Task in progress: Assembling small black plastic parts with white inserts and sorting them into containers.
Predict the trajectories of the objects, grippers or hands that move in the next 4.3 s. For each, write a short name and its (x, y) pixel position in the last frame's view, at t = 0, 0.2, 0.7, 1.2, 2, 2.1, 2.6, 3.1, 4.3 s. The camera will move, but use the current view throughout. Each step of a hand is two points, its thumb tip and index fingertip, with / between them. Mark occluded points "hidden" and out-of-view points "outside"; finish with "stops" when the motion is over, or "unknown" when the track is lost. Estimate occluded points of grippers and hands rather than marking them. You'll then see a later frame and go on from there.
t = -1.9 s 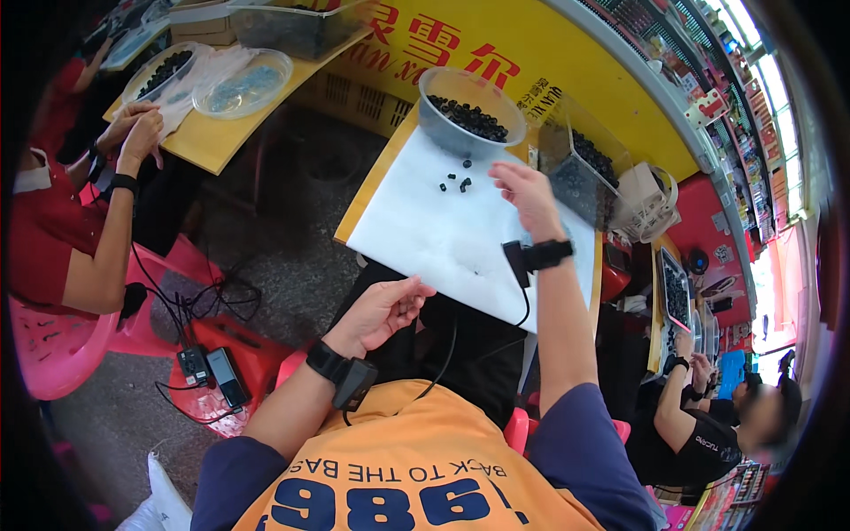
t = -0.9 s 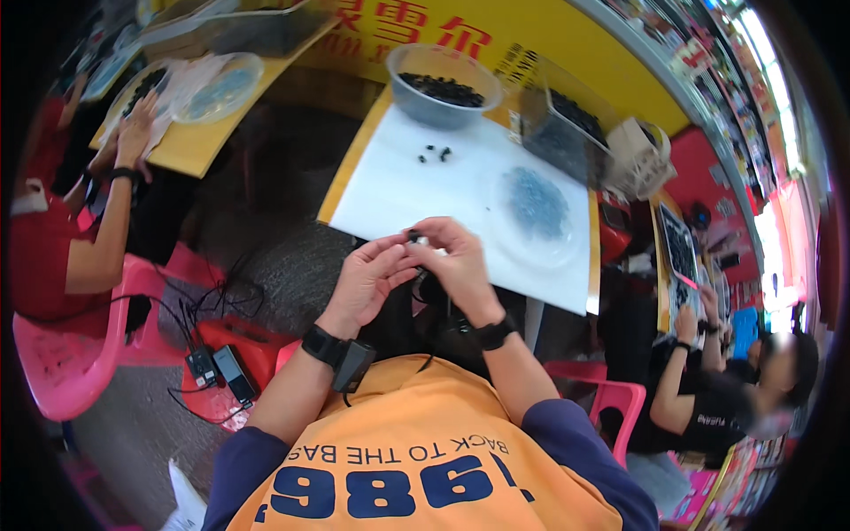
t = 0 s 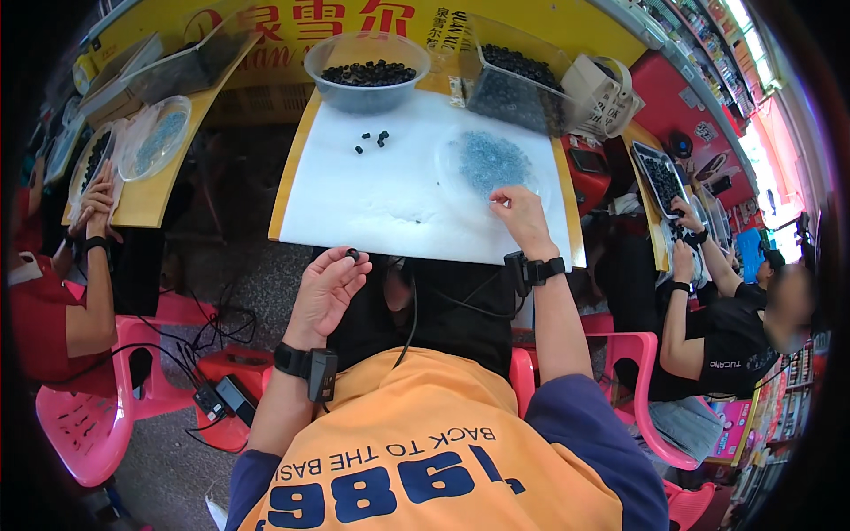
round black plastic cap: (353, 255) (354, 254) (355, 255) (365, 260) (376, 267) (373, 268) (329, 241) (329, 213) (362, 204)
small black plastic insert: (359, 150) (359, 150) (359, 150) (359, 150) (359, 150) (359, 150) (359, 150) (359, 150) (390, 190)
left hand: (345, 260)/(348, 249) (348, 261)/(350, 250) (348, 261)/(351, 251) (359, 265)/(361, 252) (376, 278)/(379, 262) (372, 278)/(377, 262) (329, 249)/(334, 237) (327, 222)/(331, 209) (354, 214)/(363, 201)
right hand: (497, 205)/(496, 199) (502, 203)/(501, 198) (506, 200)/(506, 195) (509, 200)/(509, 198) (390, 268)/(386, 258) (389, 269)/(385, 260) (346, 262)/(334, 235) (381, 162)/(373, 153) (396, 194)/(389, 183)

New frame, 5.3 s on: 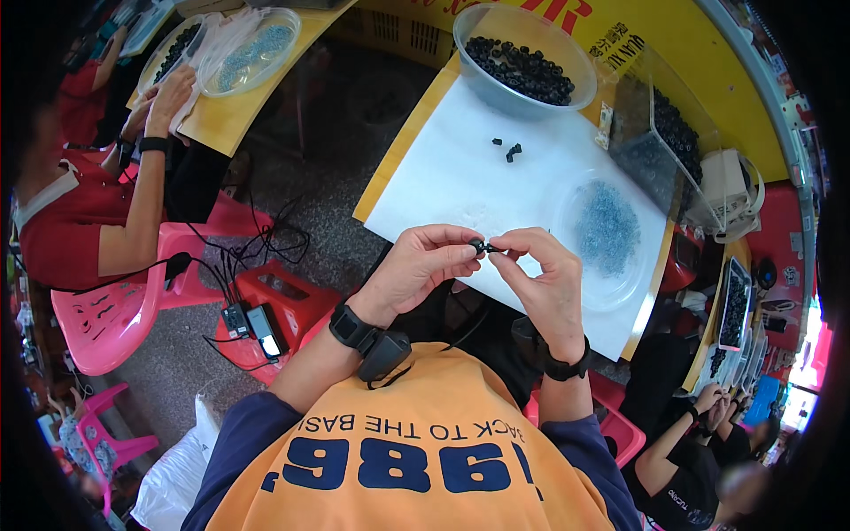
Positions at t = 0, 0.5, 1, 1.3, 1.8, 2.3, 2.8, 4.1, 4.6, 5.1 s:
round black plastic cap: (477, 246) (476, 245) (473, 250) (473, 254) (479, 285) (479, 289) (481, 244) hidden (474, 232) (490, 255)
left hand: (466, 248)/(478, 236) (468, 249)/(479, 234) (466, 252)/(478, 241) (465, 253)/(477, 245) (469, 277)/(479, 281) (473, 279)/(476, 287) (480, 252)/(482, 244) (466, 276)/(476, 257) (468, 234)/(471, 245) (478, 238)/(489, 254)
right hand: (498, 257)/(497, 239) (494, 258)/(496, 244) (488, 265)/(494, 254) (486, 270)/(491, 260) (479, 306)/(472, 271) (474, 303)/(473, 271) (482, 258)/(486, 237) (435, 245)/(424, 240) (506, 212)/(493, 190) (489, 269)/(494, 244)

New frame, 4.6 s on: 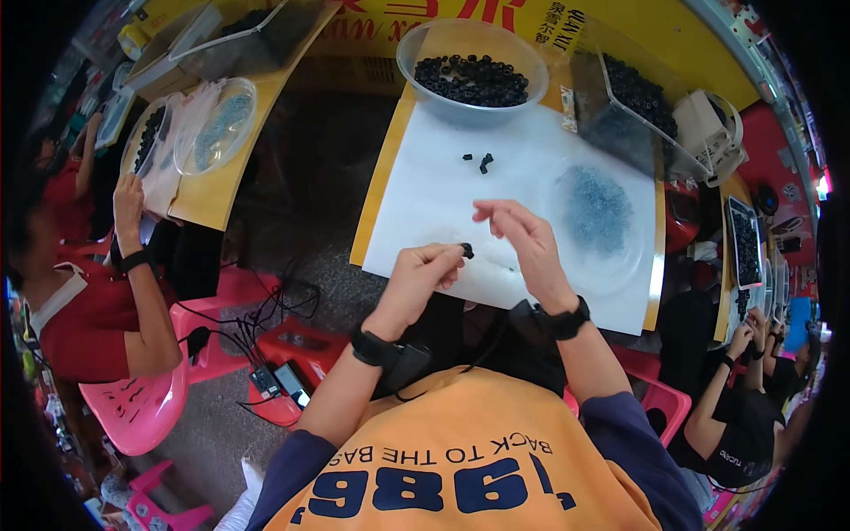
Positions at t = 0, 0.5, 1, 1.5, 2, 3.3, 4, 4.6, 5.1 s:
round black plastic cap: (466, 251) (484, 270) (624, 161) hidden hidden hidden hidden hidden hidden
handful of black plastic caps: hidden hidden hidden hidden hidden (465, 162) (492, 172) stops
left hand: (460, 254)/(466, 264) (468, 258)/(483, 269) (454, 249)/(461, 248) (459, 124)/(465, 131) (510, 88)/(484, 84) (469, 128)/(471, 139) (497, 176)/(498, 160) (414, 146)/(423, 136) (459, 133)/(467, 137)
right hand: (489, 225)/(472, 207) (486, 284)/(485, 259) (631, 182)/(620, 160) (586, 260)/(572, 247) (611, 300)/(608, 289) (606, 303)/(603, 293) (597, 312)/(595, 299) (591, 307)/(589, 294) (591, 308)/(588, 296)

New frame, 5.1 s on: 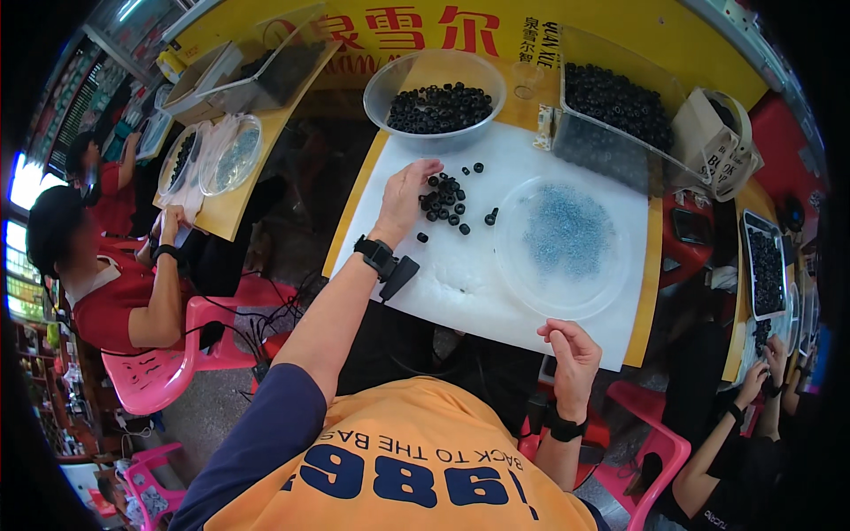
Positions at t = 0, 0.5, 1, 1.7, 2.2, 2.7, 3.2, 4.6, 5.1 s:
round black plastic cap: (422, 238) (421, 237) (425, 251) (426, 258) (429, 260) (429, 261) (434, 262) (436, 292) (434, 303)
left hand: (419, 160)/(436, 163) (424, 246)/(420, 231) (419, 255)/(425, 241) (423, 262)/(431, 251) (425, 262)/(432, 251) (426, 264)/(434, 253) (432, 266)/(439, 254) (428, 289)/(443, 280) (431, 302)/(444, 293)
right hand: (552, 336)/(547, 323) (544, 333)/(539, 322) (556, 300)/(558, 292) (547, 286)/(554, 277) (548, 285)/(550, 270) (553, 281)/(553, 269) (560, 290)/(560, 272) (454, 300)/(451, 285) (444, 307)/(446, 285)

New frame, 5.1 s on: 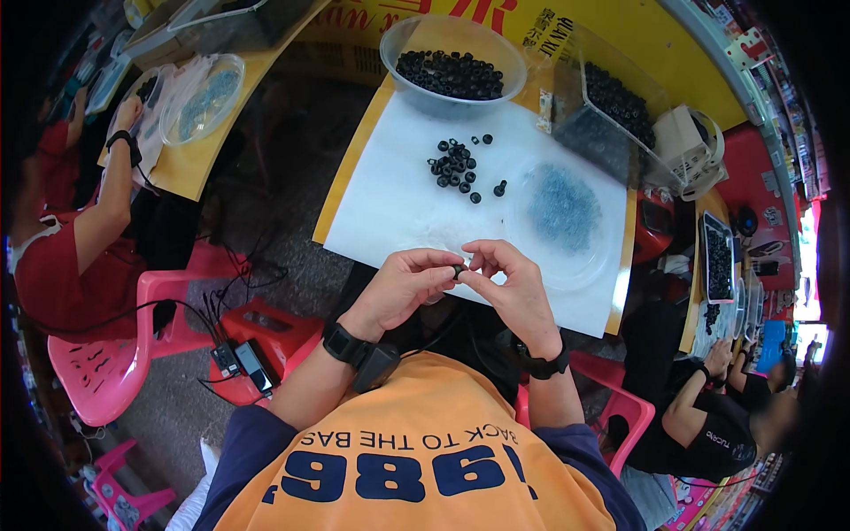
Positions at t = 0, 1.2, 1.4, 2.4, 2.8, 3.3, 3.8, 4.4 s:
round black plastic cap: (458, 271) (406, 284) (409, 284) (415, 278) (413, 282) (415, 283) (425, 299) (427, 299)
small black plastic insert: (503, 183) (503, 183) (503, 183) (424, 284) (420, 286) hidden hidden hidden
left hand: (447, 270)/(458, 260) (396, 282)/(407, 273) (398, 282)/(409, 273) (399, 279)/(412, 267) (401, 278)/(413, 267) (403, 279)/(415, 268) (413, 292)/(429, 285) (413, 294)/(428, 299)
right hand: (467, 275)/(467, 252) (497, 170)/(488, 164) (511, 173)/(504, 167) (430, 296)/(428, 281) (425, 296)/(426, 283) (420, 297)/(425, 286) (422, 314)/(416, 285) (422, 313)/(417, 289)

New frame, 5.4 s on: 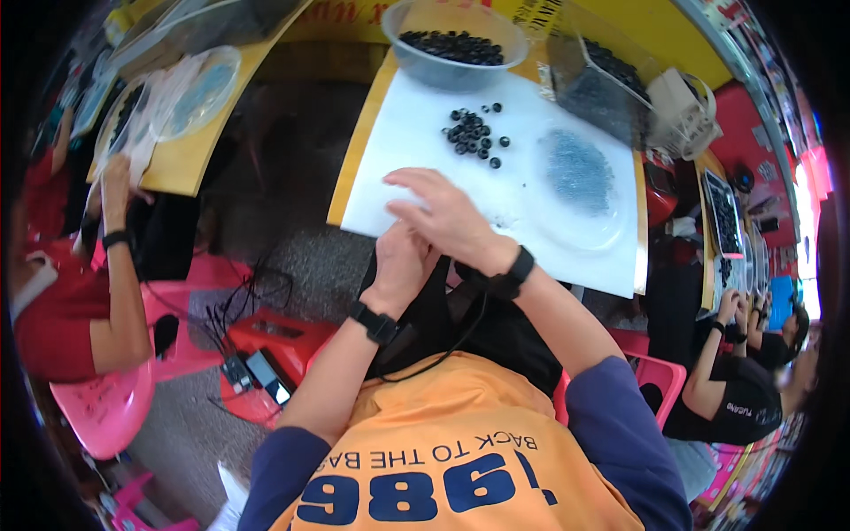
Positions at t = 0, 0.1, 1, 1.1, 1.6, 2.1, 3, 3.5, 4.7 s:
round black plastic cap: hidden hidden hidden (446, 222) (459, 241) hidden hidden hidden hidden
round black plastic cap: (494, 162) (494, 162) (494, 162) (494, 162) (494, 162) (494, 162) (440, 260) (444, 255) (454, 260)
left hand: (442, 236)/(438, 220) (443, 238)/(437, 219) (441, 241)/(441, 224) (442, 235)/(442, 223) (448, 247)/(457, 249) (444, 251)/(456, 257) (434, 254)/(443, 242) (435, 255)/(449, 242) (439, 264)/(454, 250)
right hand: (396, 209)/(394, 181) (383, 215)/(375, 180) (422, 181)/(404, 158) (452, 180)/(433, 162) (463, 249)/(461, 229) (554, 103)/(548, 95) (478, 254)/(475, 241) (575, 212)/(580, 213) (453, 268)/(453, 251)

